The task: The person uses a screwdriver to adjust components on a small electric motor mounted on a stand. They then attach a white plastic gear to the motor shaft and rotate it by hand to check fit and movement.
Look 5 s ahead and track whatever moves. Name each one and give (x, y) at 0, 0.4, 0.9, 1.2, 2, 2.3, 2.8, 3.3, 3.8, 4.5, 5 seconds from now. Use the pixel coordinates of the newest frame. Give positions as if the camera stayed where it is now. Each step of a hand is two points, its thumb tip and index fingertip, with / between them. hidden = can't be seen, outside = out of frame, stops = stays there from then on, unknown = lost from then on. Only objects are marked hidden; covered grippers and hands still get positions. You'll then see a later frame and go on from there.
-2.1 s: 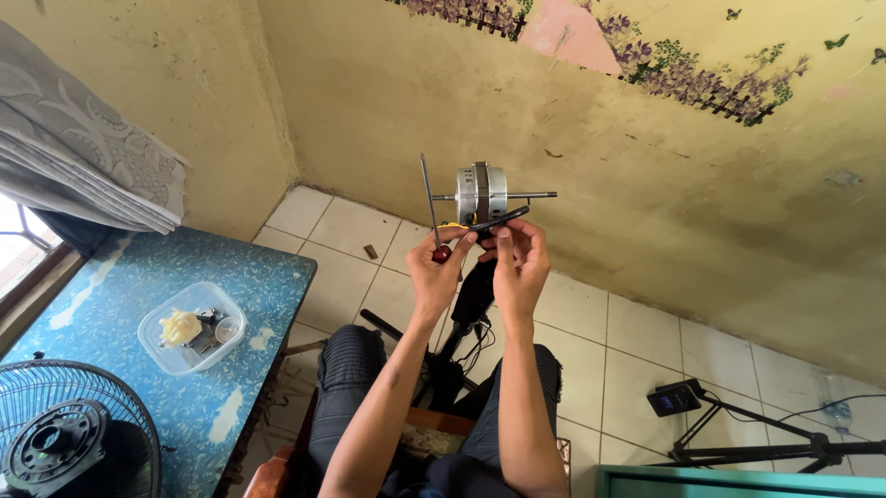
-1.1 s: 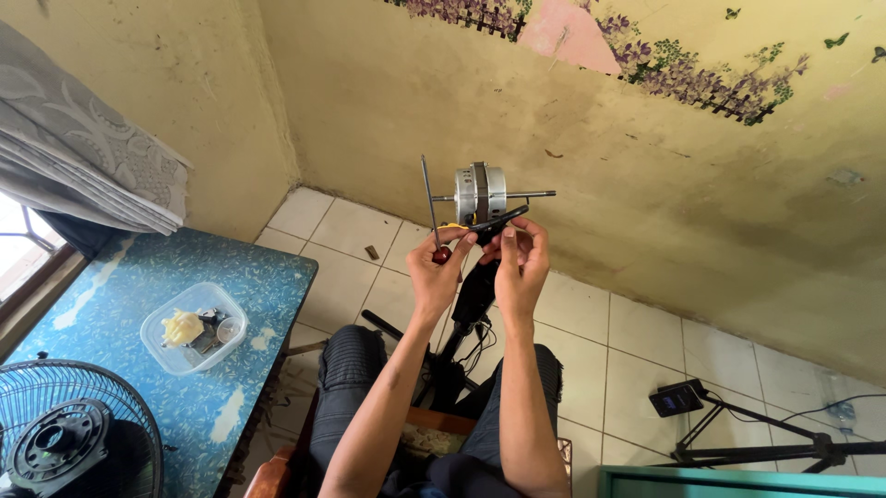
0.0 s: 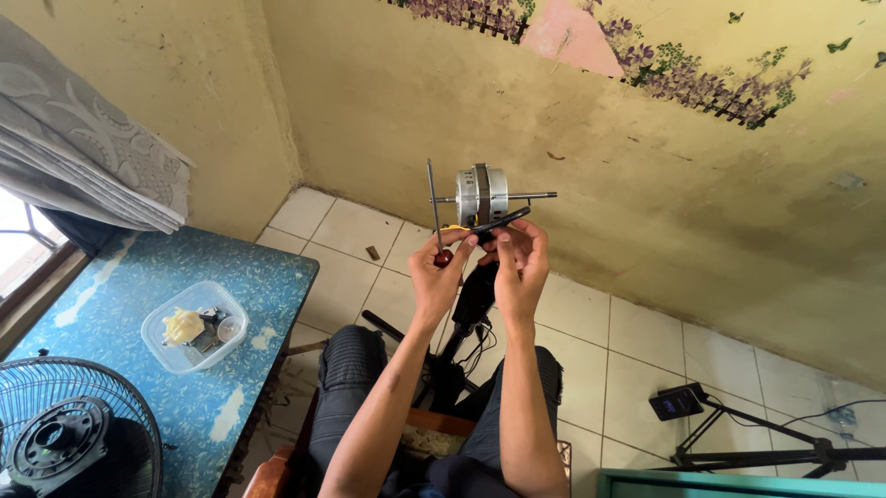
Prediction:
red-handled screwdriver: (438, 225) (439, 226) (438, 228) (439, 229) (396, 221) (403, 224) (429, 239) (415, 281) (405, 263) (402, 257) (397, 248)
left hand: (471, 240)/(469, 236) (471, 242)/(469, 236) (469, 243)/(469, 235) (468, 243)/(467, 235) (405, 244)/(413, 225) (411, 241)/(416, 221) (422, 254)/(450, 241) (402, 293)/(410, 280) (393, 276)/(399, 262) (389, 267)/(398, 256) (386, 249)/(390, 247)
right hand: (503, 235)/(512, 223) (497, 240)/(513, 222) (491, 240)/(508, 223) (493, 243)/(511, 221) (459, 230)/(498, 220) (449, 232)/(498, 220) (453, 228)/(494, 218) (490, 245)/(502, 223) stops

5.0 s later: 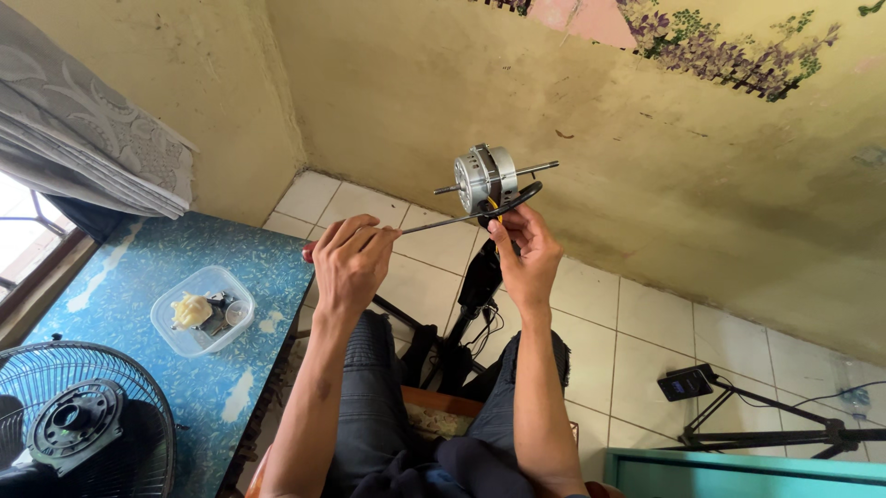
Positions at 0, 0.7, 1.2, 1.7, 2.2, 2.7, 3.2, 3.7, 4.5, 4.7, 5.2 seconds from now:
red-handled screwdriver: (401, 232) (399, 231) (401, 236) (398, 247) (389, 241) (387, 232) (381, 240) (380, 234) (379, 225) stops
left hand: (391, 234)/(395, 231) (402, 227)/(392, 228) (404, 224)/(393, 239) (394, 261)/(374, 253) (382, 249)/(373, 245) (382, 242)/(371, 227) (371, 251)/(362, 225) (368, 245)/(366, 228) (370, 237)/(366, 214) (374, 235)/(372, 217) (366, 234)/(368, 218)
right hand: (494, 223)/(507, 201) (488, 227)/(513, 206) (441, 253)/(440, 250) (444, 224)/(432, 232) (491, 221)/(507, 213) (475, 222)/(500, 209) (479, 219)/(493, 211) (476, 223)/(495, 213) (482, 219)/(497, 214) (485, 220)/(501, 213) (487, 220)/(496, 222)

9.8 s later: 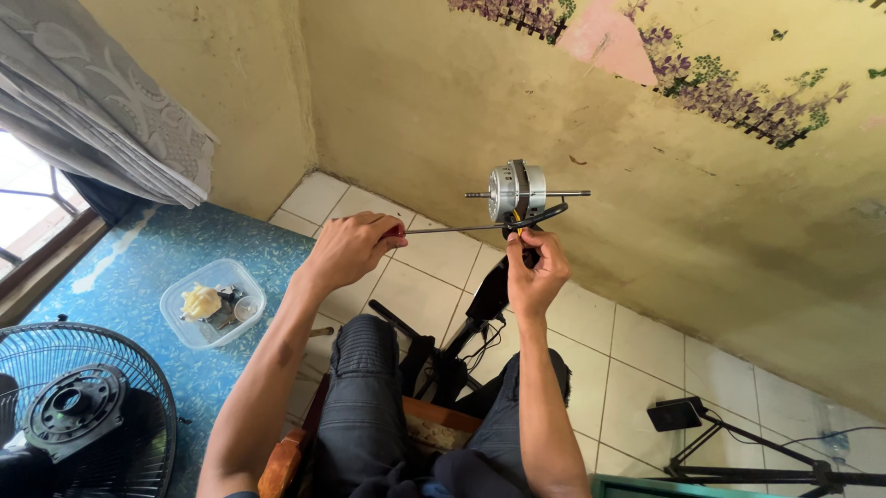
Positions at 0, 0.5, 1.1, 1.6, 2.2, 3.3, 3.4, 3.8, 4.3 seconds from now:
left hand: (404, 239)/(396, 235) (408, 240)/(396, 235) (404, 242)/(414, 226) (394, 236)/(412, 230) (401, 239)/(406, 226) (407, 245)/(415, 221) (400, 248)/(410, 208) (400, 244)/(396, 243) (400, 241)/(397, 230)

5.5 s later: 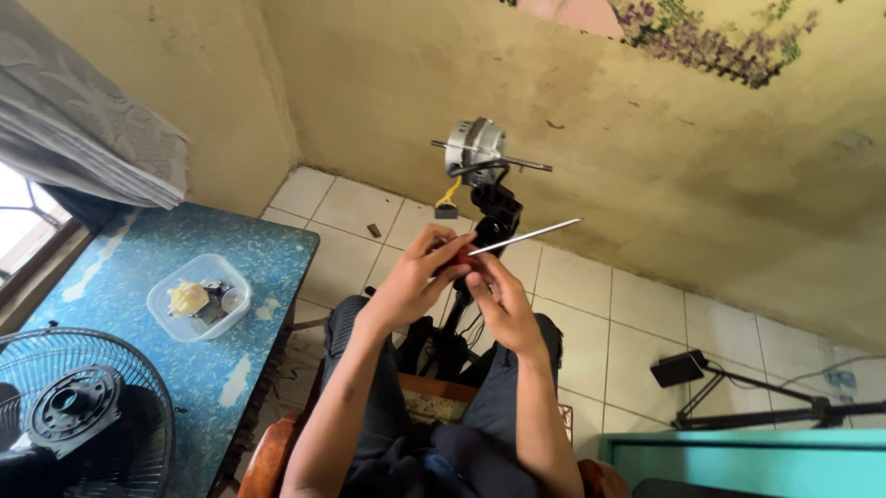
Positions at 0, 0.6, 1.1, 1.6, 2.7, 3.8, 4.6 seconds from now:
red-handled screwdriver: (501, 245) (639, 310) (639, 321) (646, 327) (630, 327) (623, 325) (581, 292)
left hand: (462, 270)/(473, 233) (611, 311)/(627, 297) (657, 329)/(670, 328) (657, 350)/(662, 347) (631, 330)/(640, 335) (630, 313)/(643, 311) (574, 274)/(577, 267)
right hand: (470, 277)/(464, 249) (611, 314)/(599, 304) (612, 343)/(618, 341) (617, 348)/(623, 337) (609, 350)/(625, 352) (601, 348)/(611, 346) (563, 316)/(568, 312)

